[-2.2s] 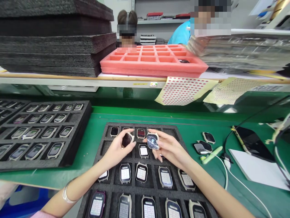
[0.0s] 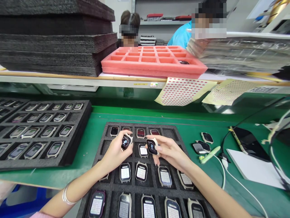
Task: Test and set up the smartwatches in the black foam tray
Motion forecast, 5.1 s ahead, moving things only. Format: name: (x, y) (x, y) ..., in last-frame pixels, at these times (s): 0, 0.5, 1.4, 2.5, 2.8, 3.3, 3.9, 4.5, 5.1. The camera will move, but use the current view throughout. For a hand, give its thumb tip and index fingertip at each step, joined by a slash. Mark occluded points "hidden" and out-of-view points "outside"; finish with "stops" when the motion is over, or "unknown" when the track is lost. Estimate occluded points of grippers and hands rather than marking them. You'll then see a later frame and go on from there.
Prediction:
silver smartwatch: (126, 142) (127, 143) (134, 144) (130, 141) (128, 142) (111, 145) (108, 149) stops
silver smartwatch: (152, 147) (152, 146) (153, 147) (168, 135) hidden hidden hidden hidden hidden
silver smartwatch: (114, 131) (114, 131) (114, 131) (114, 131) (114, 131) (114, 131) (116, 126) (130, 113) (133, 125)
silver smartwatch: (155, 132) (155, 132) (155, 132) (155, 132) (152, 133) (157, 134) (155, 131) (164, 114) (156, 122)
left hand: (131, 144)/(132, 134) (132, 146)/(133, 135) (136, 146)/(138, 136) (134, 138)/(134, 132) (134, 139)/(133, 133) (115, 149)/(116, 137) (119, 126)/(117, 129) (137, 108)/(137, 103) (140, 126)/(141, 113)
right hand: (156, 147)/(147, 136) (156, 146)/(147, 134) (153, 145)/(146, 134) (160, 136)/(157, 131) (151, 134)/(149, 132) (154, 132)/(154, 131) (153, 127)/(152, 129) (165, 111)/(157, 98) (159, 123)/(148, 113)

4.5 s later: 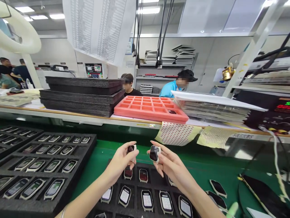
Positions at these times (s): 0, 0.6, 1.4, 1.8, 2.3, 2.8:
silver smartwatch: (132, 150) (133, 162) (134, 165) (134, 165) (134, 165) (133, 158)
silver smartwatch: (155, 153) (150, 160) (151, 163) (150, 164) (151, 164) (152, 159)
left hand: (138, 146)/(137, 142) (139, 164)/(141, 151) (140, 168)/(142, 157) (140, 169)/(142, 157) (139, 168)/(142, 155) (134, 156)/(137, 148)
right hand: (159, 151)/(153, 139) (155, 161)/(146, 151) (155, 166)/(146, 156) (154, 166)/(146, 156) (154, 167)/(145, 156) (155, 157)/(147, 150)

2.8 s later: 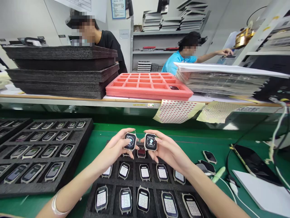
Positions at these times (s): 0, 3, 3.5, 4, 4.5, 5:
silver smartwatch: (130, 141) hidden hidden hidden (133, 161) (133, 162)
silver smartwatch: (151, 142) (159, 162) (155, 160) (152, 158) (149, 158) (150, 159)
right hand: (154, 138)/(145, 131) (166, 175)/(146, 145) (158, 173)/(143, 148) (154, 163)/(145, 150) (151, 160)/(145, 145) (149, 160)/(145, 147)

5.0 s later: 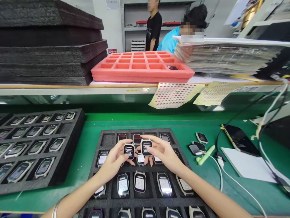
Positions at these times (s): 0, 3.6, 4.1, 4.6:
silver smartwatch: (137, 139) hidden hidden (148, 148)

